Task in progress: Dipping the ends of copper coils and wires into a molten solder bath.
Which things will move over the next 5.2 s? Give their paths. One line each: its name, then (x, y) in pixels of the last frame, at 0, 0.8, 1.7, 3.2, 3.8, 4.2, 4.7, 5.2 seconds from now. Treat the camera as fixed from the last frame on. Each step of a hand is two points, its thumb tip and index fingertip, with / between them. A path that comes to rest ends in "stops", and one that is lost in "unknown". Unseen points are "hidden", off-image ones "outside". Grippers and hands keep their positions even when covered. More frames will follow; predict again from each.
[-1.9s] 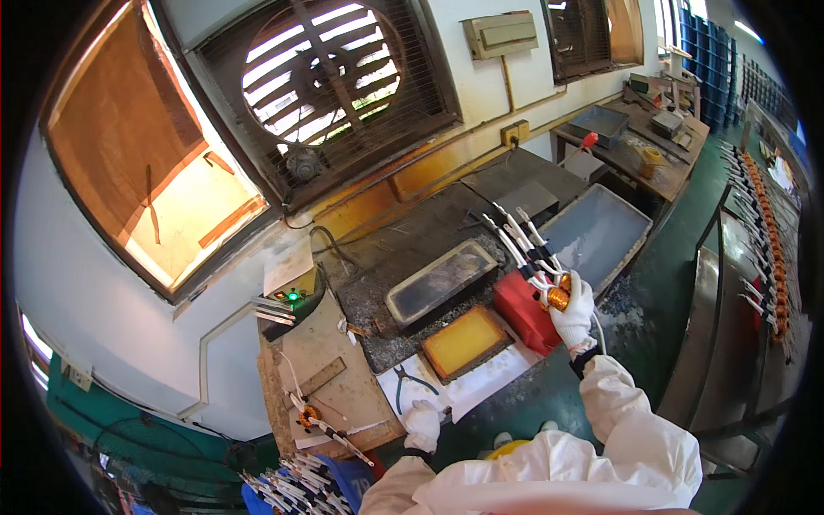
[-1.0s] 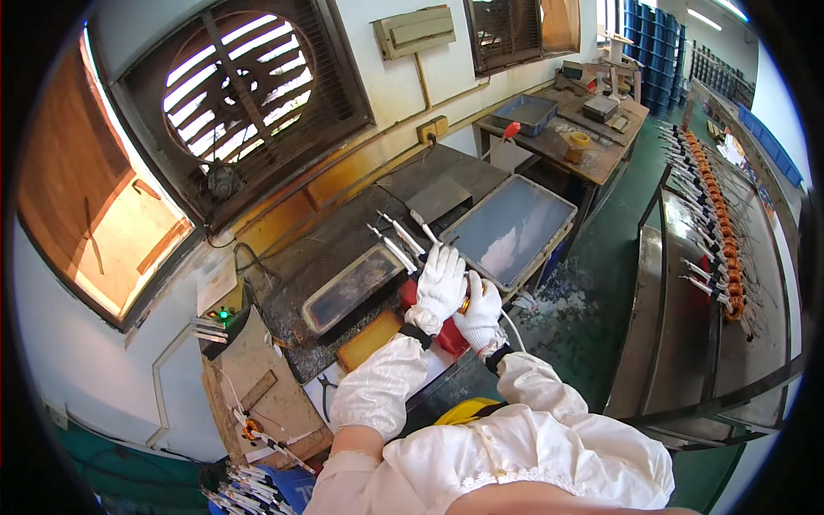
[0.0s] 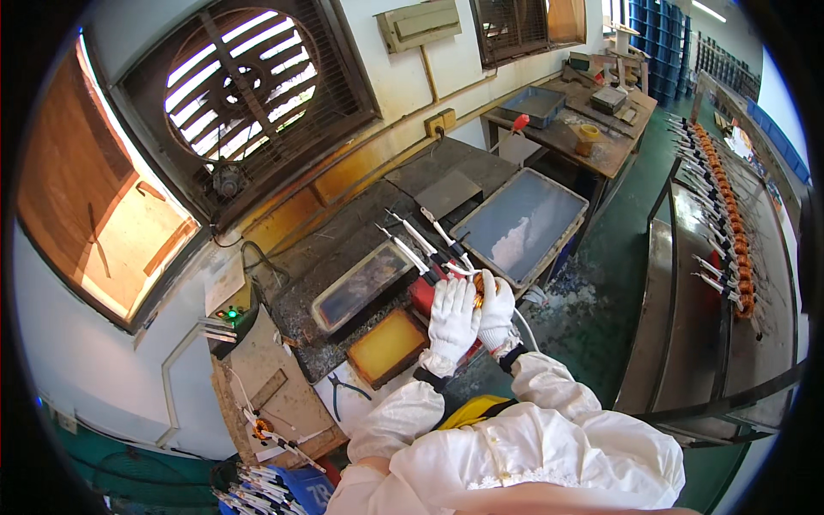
copper coil bundle with white leads: (474, 291) (474, 293) (470, 296) (470, 297) (471, 300) (474, 296) (535, 308) (636, 307)
left hand: (478, 311)/(470, 286) (478, 314)/(471, 289) (472, 315)/(468, 290) (472, 317)/(466, 292) (433, 320)/(427, 306) (449, 306)/(451, 294) (509, 293)/(529, 291) (611, 299)/(625, 298)
right hand: (482, 288)/(485, 271) (482, 291)/(488, 274) (477, 292)/(481, 276) (478, 294)/(481, 275) (463, 307)/(485, 275) (469, 304)/(487, 274) (527, 317)/(545, 285) (632, 314)/(638, 285)

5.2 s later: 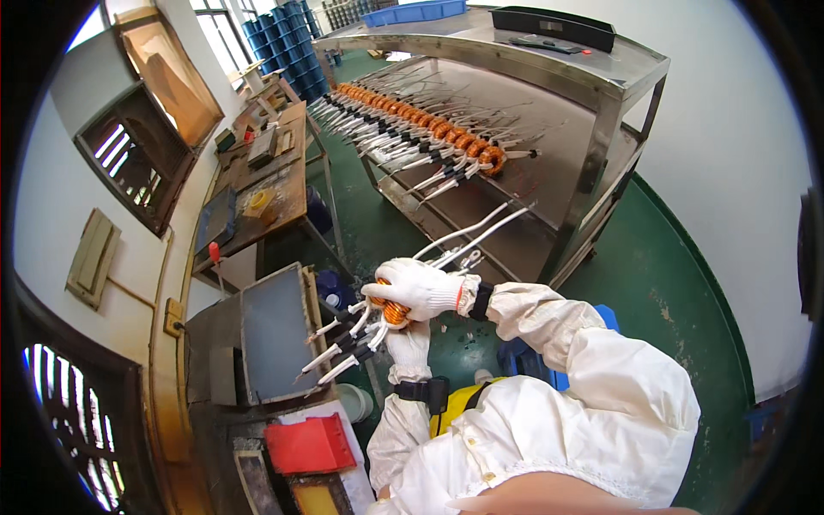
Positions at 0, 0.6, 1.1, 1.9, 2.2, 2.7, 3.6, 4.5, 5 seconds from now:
copper coil bundle with white leads: (394, 308) (487, 192) (522, 186) (513, 180) (516, 182) (513, 185) (490, 175) (511, 169) (508, 181)
left hand: (384, 309)/(394, 292) (485, 208)/(499, 202) (527, 202)/(533, 194) (533, 215)/(543, 223) (519, 154)/(518, 160) (507, 179)/(503, 175) (487, 173)/(491, 172) (492, 189)/(493, 177) (490, 203)/(494, 183)
right hand: (399, 314)/(374, 295) (497, 202)/(473, 180) (517, 198)/(504, 170) (519, 181)/(514, 176) (523, 194)/(520, 186) (509, 195)/(508, 186) (497, 196)/(495, 185) (519, 197)/(526, 174) (587, 245)/(577, 244)

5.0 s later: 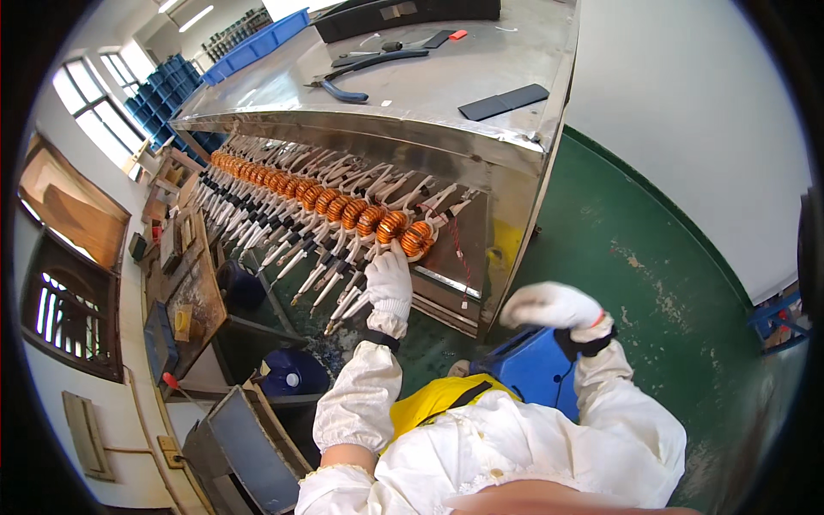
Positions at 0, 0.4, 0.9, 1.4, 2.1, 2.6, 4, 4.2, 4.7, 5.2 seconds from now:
left hand: (395, 266)/(391, 241) (395, 265)/(388, 242) (414, 281)/(391, 252) (418, 389)/(417, 382) (335, 465)/(348, 451) unknown
right hand: (518, 314)/(505, 311) (462, 234)/(460, 231) (449, 174)/(441, 187) (529, 324)/(528, 332) (373, 451)/(361, 463) outside unknown

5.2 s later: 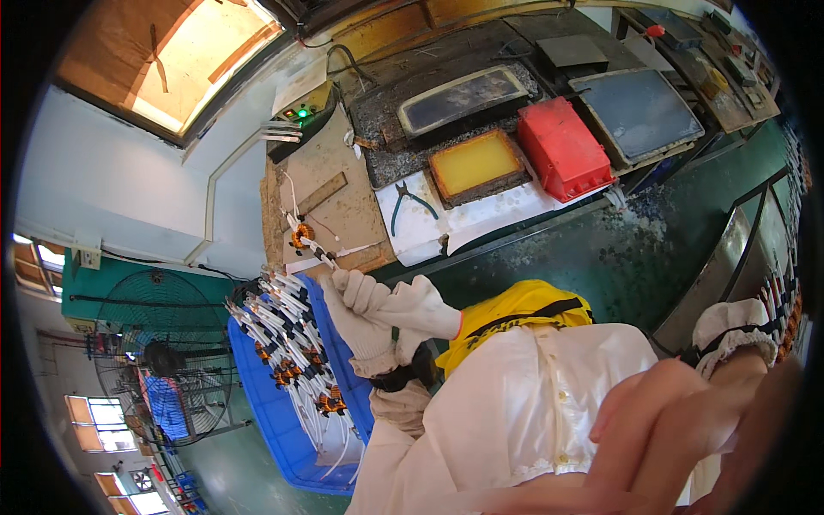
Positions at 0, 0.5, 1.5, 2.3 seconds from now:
left hand: (322, 275)/(337, 292) (319, 280)/(335, 292) (327, 265)/(343, 278) (330, 256)/(341, 266)
right hand: (666, 506)/outside (689, 495)/(684, 503) (694, 494)/(697, 489) unknown

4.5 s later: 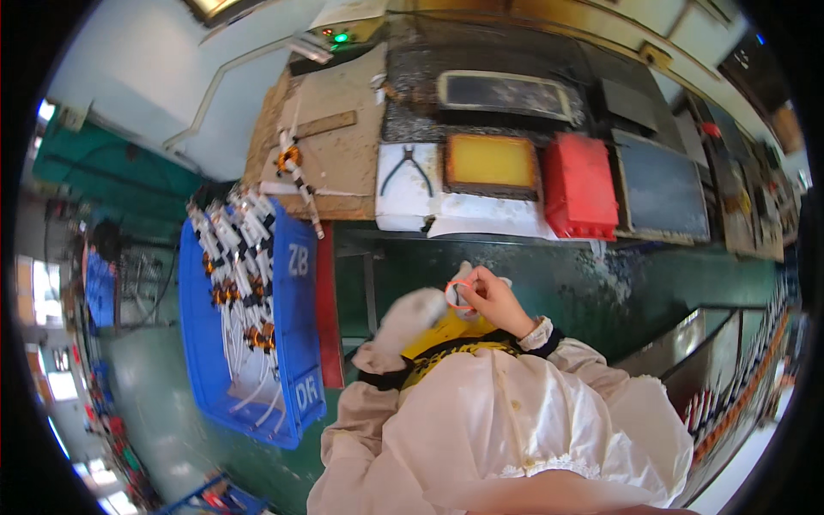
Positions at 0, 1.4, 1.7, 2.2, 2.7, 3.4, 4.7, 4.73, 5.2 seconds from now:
blue plastic stool: hidden (527, 408) (520, 417) (512, 381) hidden hidden hidden hidden hidden
left hand: (439, 294)/(440, 304) (359, 366)/(359, 372) (351, 333)/(350, 342) (357, 305)/(351, 318) (374, 327)/(368, 334) (445, 294)/(445, 294) (432, 306)/(427, 310) (433, 305)/(429, 311) (433, 312)/(427, 316)
right hand: (460, 290)/(467, 288) (498, 395)/(506, 391) (484, 422)/(500, 418) (472, 393)/(482, 396) (523, 331)/(526, 334) (463, 292)/(462, 289) (423, 296)/(404, 289) (428, 295)/(409, 289) (389, 294)/(383, 298)

